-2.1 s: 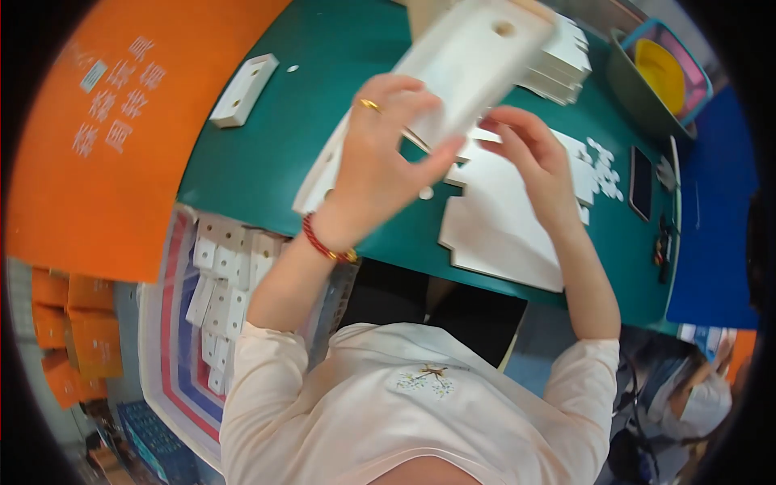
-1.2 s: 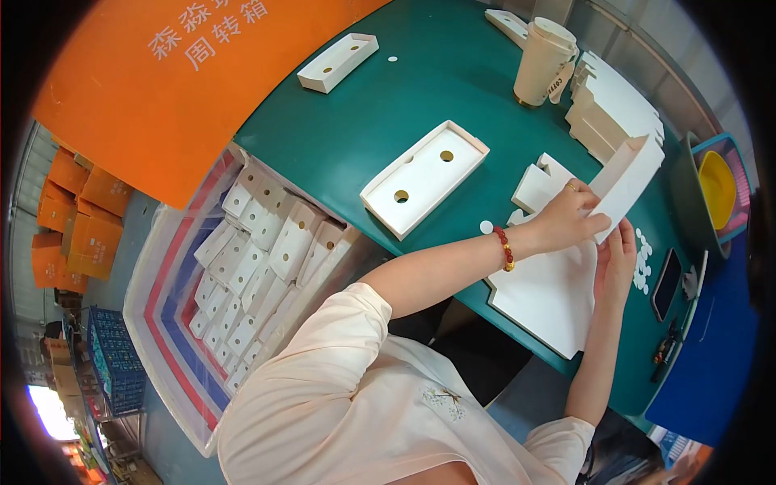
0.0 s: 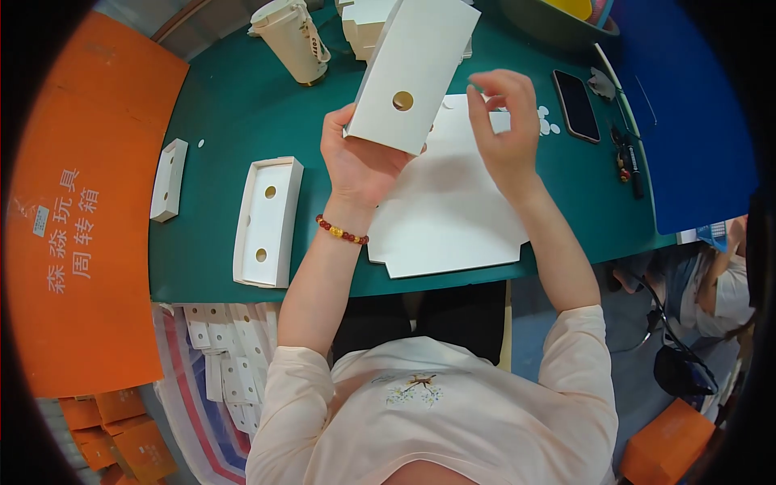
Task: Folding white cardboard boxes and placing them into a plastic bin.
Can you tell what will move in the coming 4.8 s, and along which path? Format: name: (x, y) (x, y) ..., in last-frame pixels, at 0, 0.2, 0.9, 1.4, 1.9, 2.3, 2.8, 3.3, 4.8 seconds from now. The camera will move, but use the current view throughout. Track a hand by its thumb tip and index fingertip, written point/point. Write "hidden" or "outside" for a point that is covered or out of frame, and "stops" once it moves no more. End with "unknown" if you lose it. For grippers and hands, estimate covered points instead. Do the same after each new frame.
white cardboard box with two holes: (415, 73) (421, 71) (375, 62) (442, 135) (476, 130) (436, 134) (427, 135) (417, 133) (436, 108)
small white cardboard disc: hidden (426, 103) (449, 88) hidden hidden hidden hidden hidden hidden
small white cardboard disc: hidden hidden hidden hidden hidden hidden (459, 89) (470, 77) (472, 82)
left hand: (349, 106)/(391, 89) (358, 106)/(392, 89) (327, 106)/(361, 86) (440, 112)/(434, 101) (497, 156)/(459, 92) (420, 122)/(436, 116) (421, 133)/(426, 118) (373, 114)/(427, 105) (437, 86)/(433, 91)
right hand: (463, 94)/(477, 64) (436, 113)/(438, 105) (459, 95)/(458, 97) (475, 75)/(457, 72) (482, 93)/(480, 80) (465, 98)/(464, 84) (463, 100)/(463, 91) (475, 90)/(478, 76) (473, 83)/(469, 78)

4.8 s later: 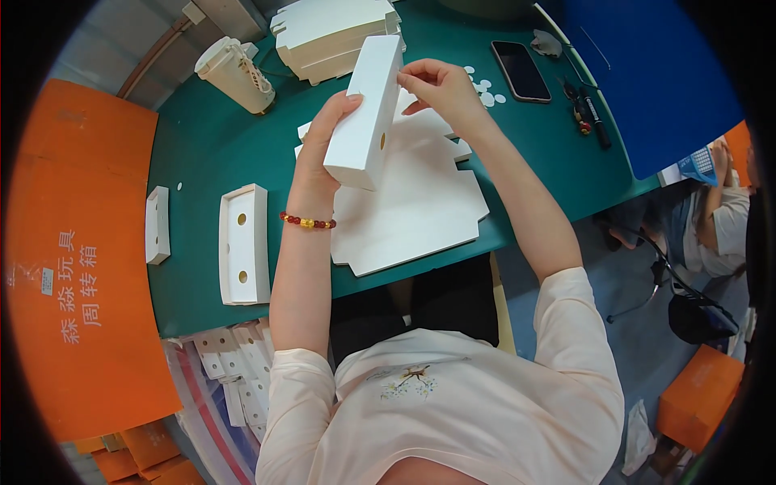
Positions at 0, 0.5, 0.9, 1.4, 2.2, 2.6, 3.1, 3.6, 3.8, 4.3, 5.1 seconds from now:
white cardboard box with two holes: (366, 112) (314, 103) (225, 152) (196, 212) (184, 234) (200, 245) (212, 250) (167, 316) (180, 388) (236, 437) (326, 447)
white cardboard box with two holes: (244, 246) (244, 246) (244, 246) (244, 246) (244, 246) (244, 246) (247, 247) (201, 322) (206, 384) (248, 436) (343, 451)
small white cardboard disc: (304, 232) (304, 232) (304, 232) (304, 232) (304, 232) (306, 232) (297, 233) (429, 71) hidden hidden hidden
small white cardboard disc: (399, 78) (426, 72) hidden hidden hidden hidden hidden hidden hidden hidden hidden
left hand: (353, 93)/(360, 97) (290, 99)/(304, 96) (196, 153)/(210, 145) (172, 232)/(183, 218) (159, 262)/(168, 232) (199, 255)/(196, 250) (227, 252)/(218, 254) (180, 330)/(178, 327) (189, 396)/(188, 397) (246, 450)/(246, 447) (345, 456)/(346, 454)
right hand: (398, 78)/(396, 74) (432, 69)/(429, 75) (379, 120)/(371, 111) (407, 116)/(408, 84) (423, 94)/(414, 90) (315, 226)/(312, 218) (308, 229)/(310, 223) (435, 78)/(424, 60) (417, 138)/(396, 118) (433, 104)/(420, 89) (436, 99)/(423, 84)

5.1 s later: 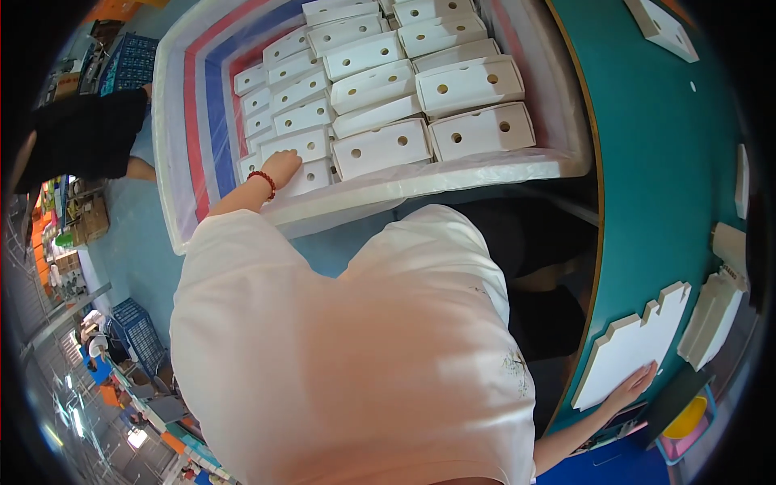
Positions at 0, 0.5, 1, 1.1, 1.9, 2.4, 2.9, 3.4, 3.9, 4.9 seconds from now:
white cardboard box with two holes: (303, 148) (316, 132) (312, 136) (311, 137) (306, 144) (306, 144) (306, 144) hidden hidden hidden
white cardboard box with two holes: (662, 29) (662, 29) (662, 29) (680, 39) (277, 46) (296, 113) (303, 111) (283, 118) (283, 118) hidden
white cardboard box with unpunched holes: (377, 118) (377, 118) (377, 118) (377, 118) (377, 118) (377, 118) (377, 118) (377, 118) (377, 118) (353, 63)
left hand: (289, 168)/(290, 167) (301, 152)/(303, 149) (678, 87)/(692, 84) (661, 34)/(666, 25) (243, 88)/(241, 81) (265, 139)/(268, 135) (285, 130)/(286, 125) (325, 91)/(324, 101) (328, 98)/(321, 113) (313, 96)/(314, 102)

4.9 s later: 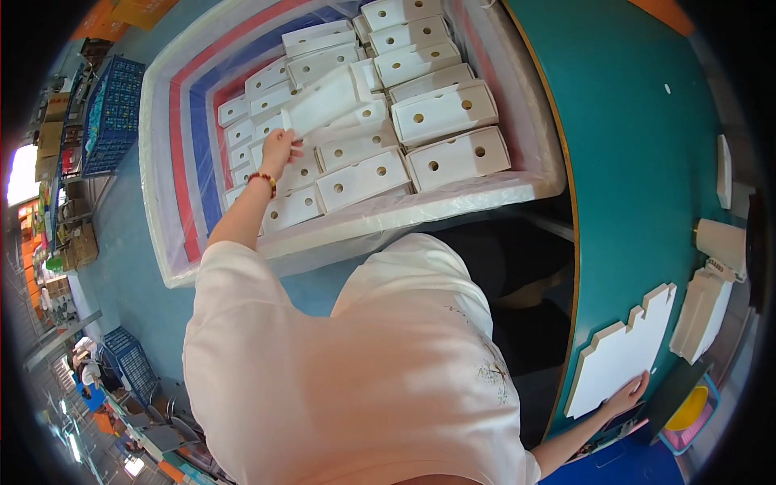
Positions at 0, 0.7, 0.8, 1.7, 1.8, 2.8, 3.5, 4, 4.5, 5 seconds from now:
white cardboard box with unpunched holes: (330, 99) (336, 84) (339, 81) (342, 74) (342, 74) (342, 74) (342, 74) (342, 74) (356, 103) (356, 109)
white cardboard box with two holes: hidden (325, 62) (325, 62) (325, 62) (325, 62) (331, 49) (340, 60) (335, 49) stops
left hand: (293, 131)/(294, 137) (297, 103)/(297, 108) (304, 96)/(301, 105) (317, 142)/(306, 140) (308, 116)/(297, 113) (307, 50)/(313, 48) (321, 66)/(326, 62) (346, 90)/(343, 73) (338, 102)/(345, 100) (337, 101)/(343, 96)

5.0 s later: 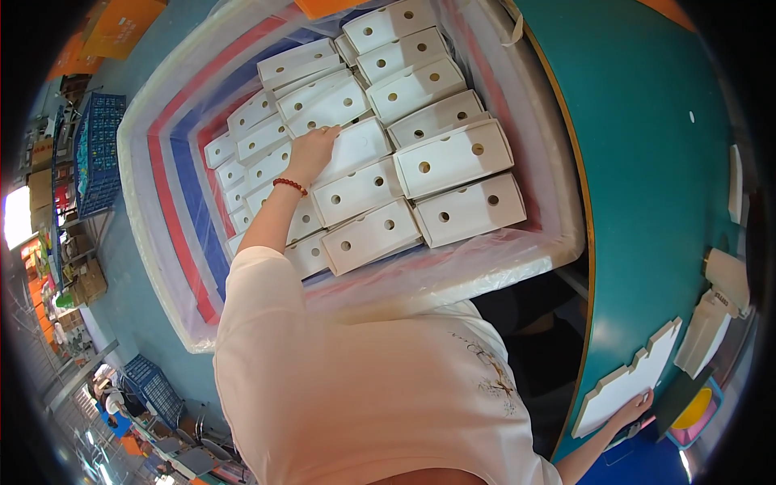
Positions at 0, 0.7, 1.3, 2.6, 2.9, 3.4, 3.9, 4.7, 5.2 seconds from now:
white cardboard box with unpunched holes: (353, 149) (342, 155) (342, 155) (267, 93) (649, 270) (658, 399) (653, 396) stops
left hand: (330, 137)/(336, 130) (304, 103)/(310, 97) (276, 84)/(278, 68) (246, 75)/(248, 63) (667, 231)/(676, 208) (669, 395)/(674, 405) (664, 403)/(667, 399) (666, 398)/(666, 393) (665, 393)/(666, 389)
right hand: (642, 397)/(651, 390) (643, 397)/(651, 389) (642, 398)/(651, 391) (643, 388)/(650, 384) (650, 398)/(659, 381) (660, 420)/(669, 401) (660, 414)/(666, 404) (658, 410)/(664, 401) (656, 408)/(659, 399)

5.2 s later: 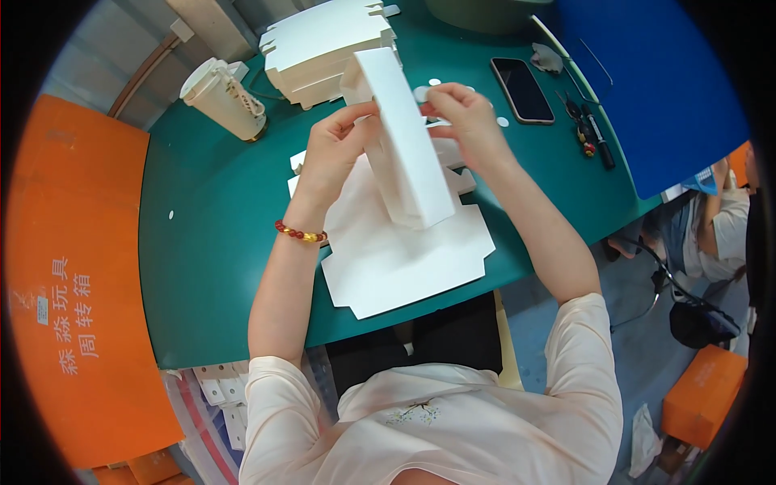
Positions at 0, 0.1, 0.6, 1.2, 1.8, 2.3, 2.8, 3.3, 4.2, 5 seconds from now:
white cardboard box with unpunched holes: (400, 139) (402, 129) (413, 129) (401, 139) (408, 152) (421, 150) (419, 150) (418, 152) (426, 159) (415, 158)
small white cardboard disc: (422, 93) (461, 80) hidden hidden hidden hidden hidden hidden hidden hidden
left hand: (372, 117)/(382, 107) (371, 115)/(379, 101) (373, 109)/(380, 104) (377, 114)/(383, 113) (371, 132)/(383, 120) (377, 133)/(391, 119) (369, 134)/(366, 126) (372, 135)/(370, 132) (372, 135)/(370, 132) (363, 133)/(364, 130)
right hand: (433, 90)/(425, 89) (462, 90)/(463, 84) (410, 107)/(404, 89) (408, 118)/(395, 110) (420, 125)/(409, 118) (427, 124)/(417, 117) (423, 139)/(415, 128) (428, 137)/(412, 127) (424, 136)/(413, 115) (421, 135)/(407, 120)

